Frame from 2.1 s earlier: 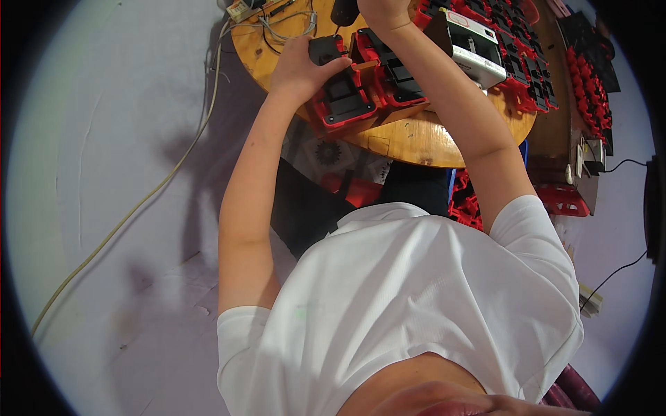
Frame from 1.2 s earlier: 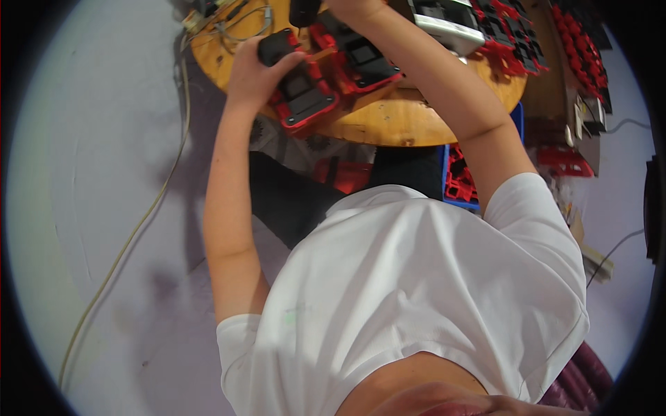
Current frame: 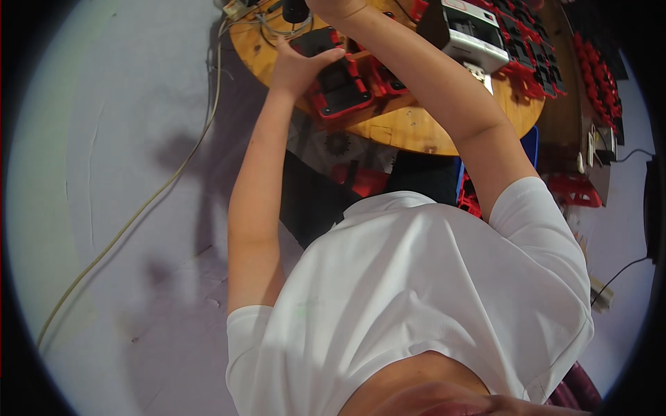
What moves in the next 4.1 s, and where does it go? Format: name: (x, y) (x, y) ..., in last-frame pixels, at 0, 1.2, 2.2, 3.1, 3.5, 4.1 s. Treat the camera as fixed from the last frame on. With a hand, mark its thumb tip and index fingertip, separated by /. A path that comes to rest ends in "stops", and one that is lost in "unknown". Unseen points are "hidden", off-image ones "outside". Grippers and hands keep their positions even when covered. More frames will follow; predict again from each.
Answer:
black electric screwdriver: (296, 9) (421, 20) (414, 58) (424, 49) (407, 27) (378, 46)
red and black plastic assembly: (383, 75) (394, 59) (323, 76) (562, 189) (566, 86) (560, 90)
left hand: (340, 55)/(288, 37) (387, 37)/outside (306, 17)/(312, 24) (560, 187)/(568, 153) (552, 108)/(549, 91) (540, 105)/(549, 87)
right hand: outside outside (382, 50)/(388, 39) (398, 60)/(396, 47) (395, 81)/(385, 65) (386, 112)/(378, 92)

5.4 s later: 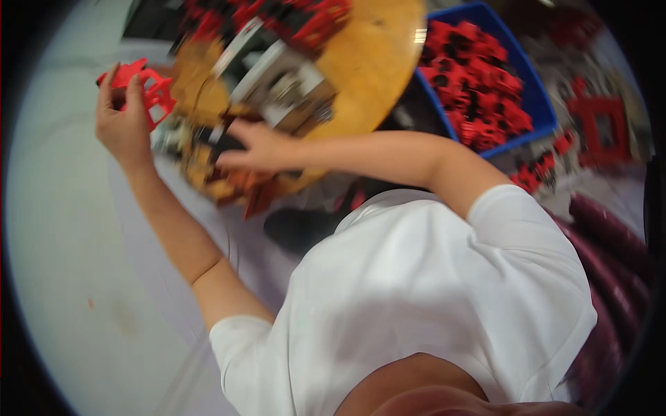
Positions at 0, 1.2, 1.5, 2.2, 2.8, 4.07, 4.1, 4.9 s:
black electric screwdriver: (227, 144) (208, 126) (205, 141) (237, 138) stops
red and black plastic assembly: (140, 94) (227, 186) stops
red plastic housing: hidden hidden hidden hidden hidden (437, 43) (437, 42) (468, 24)
left hand: (136, 76)/(121, 66) (235, 163)/(209, 157) (234, 165)/(209, 159) (233, 165)/(209, 156) (381, 30)/(373, 7) (428, 43)/(421, 29) (428, 43)/(421, 29) (429, 41)/(428, 25)
right hand: (222, 165)/(222, 138) (206, 129)/(217, 107) (222, 142)/(218, 125) (371, 117)/(372, 100) (464, 109)/(475, 99) (438, 43)/(454, 49) (438, 44)/(453, 49) (474, 31)/(474, 32)

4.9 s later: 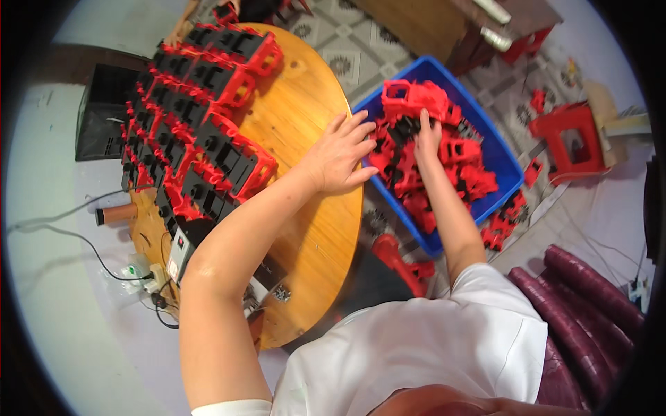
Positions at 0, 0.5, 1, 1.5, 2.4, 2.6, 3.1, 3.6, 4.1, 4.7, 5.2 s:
red plastic housing: (416, 101) (411, 184) (230, 372) (268, 345) (262, 345) (263, 341) (266, 346) (265, 350) (246, 345) (228, 361) (213, 351)
black plastic cover plate: (406, 128) (445, 230) (251, 373) (249, 403) (256, 390) (257, 386) (266, 376) (265, 373) (247, 344) (230, 359) (211, 350)
left hand: (373, 172)/(370, 145) (395, 268)/(296, 169) (225, 391)/(222, 358) (242, 354)/(261, 328) (232, 350)/(252, 329) (235, 348)/(260, 325) (240, 351)/(257, 328) (239, 354)/(257, 332) (224, 349)/(232, 328) (196, 361)/(208, 336) (235, 368)/(250, 353)
right hand: (424, 110)/(424, 108) (426, 222)/(445, 167) (239, 379)/(220, 357) (237, 411)/(219, 399) (241, 384)/(221, 390) (252, 381)/(233, 386) (263, 373)/(247, 373) (261, 369)/(246, 369) (214, 349)/(210, 321) (249, 371)/(267, 364) (245, 362)/(261, 352)

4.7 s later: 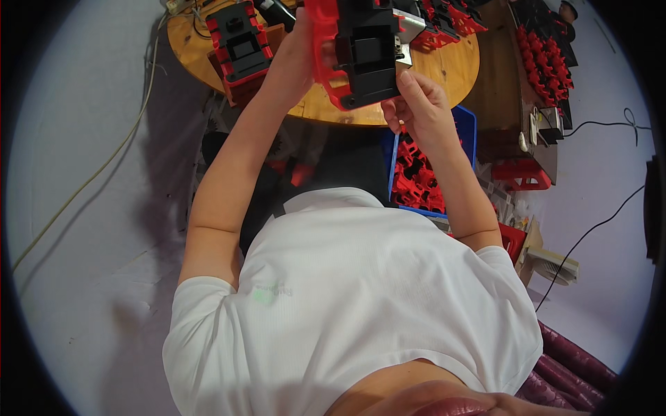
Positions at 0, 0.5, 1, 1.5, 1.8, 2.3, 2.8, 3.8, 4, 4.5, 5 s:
black electric screwdriver: (279, 12) (279, 12) (277, 12) (275, 12) (294, 10) (423, 2) (442, 23) (438, 35) (434, 40) (402, 69) (407, 49)
red plastic housing: (328, 50) (379, 21) (259, 15) (239, 23) (241, 9) (309, 10) (310, 19) (310, 29) stops
black plastic cover plate: (367, 47) (388, 19) (261, 14) (233, 26) (229, 13) (309, 7) (310, 14) (310, 25) (312, 29) (308, 25) (308, 25)
left hand: (296, 7)/(337, 21) (360, 55)/(357, 72) outside outside outside outside outside (313, 25)/(310, 5) (315, 27)/(310, 7) (255, 16)/(244, 13) (274, 23)/(260, 8)
right hand: (399, 69)/(381, 91) (406, 62)/(395, 78) (316, 50)/(322, 68) (282, 31)/(289, 19) (285, 13)/outside outside outside (443, 8)/(430, 7) (433, 16)/(424, 15) (386, 49)/(384, 58) (402, 34)/(394, 36)

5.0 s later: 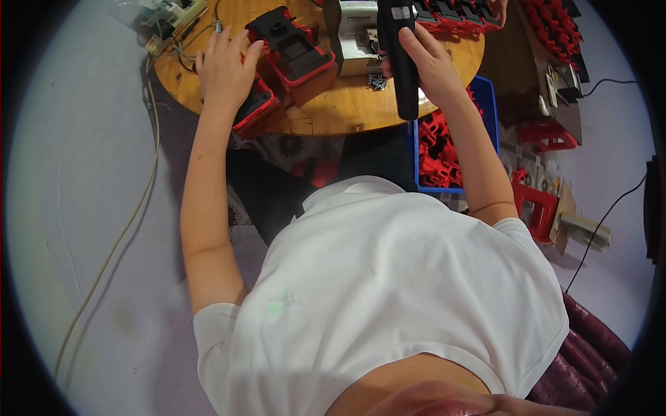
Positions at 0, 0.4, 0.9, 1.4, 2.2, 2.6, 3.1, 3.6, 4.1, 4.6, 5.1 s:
black electric screwdriver: (401, 54) (433, 45) (407, 40) (415, 42) (393, 36) (349, 30) (330, 31) (328, 30) (395, 37) (393, 34) (302, 43)
left hand: (259, 44)/(241, 30) (262, 50)/(246, 38) (241, 38)/(237, 31) (233, 38)/(236, 29) (230, 39)/(235, 28) (259, 40)/(259, 19) (260, 37)/(250, 22) stops
right hand: (394, 32)/(387, 32) (411, 36)/(421, 19) outside outside outside outside outside outside outside outside outside

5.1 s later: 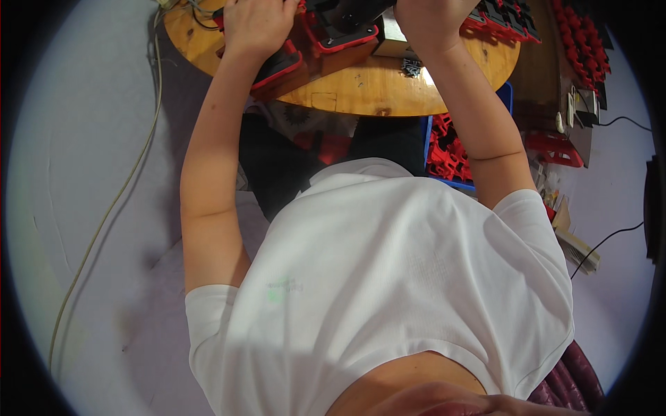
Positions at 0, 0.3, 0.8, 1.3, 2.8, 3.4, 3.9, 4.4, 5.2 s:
black electric screwdriver: (362, 12) (348, 9) (321, 13) (457, 17) (294, 25) (287, 28) (308, 18) (448, 24) (215, 61)
left hand: outside outside outside outside (269, 1)/outside outside (264, 8)/outside unknown
right hand: outside outside outside outside outside outside outside outside (173, 5)/outside

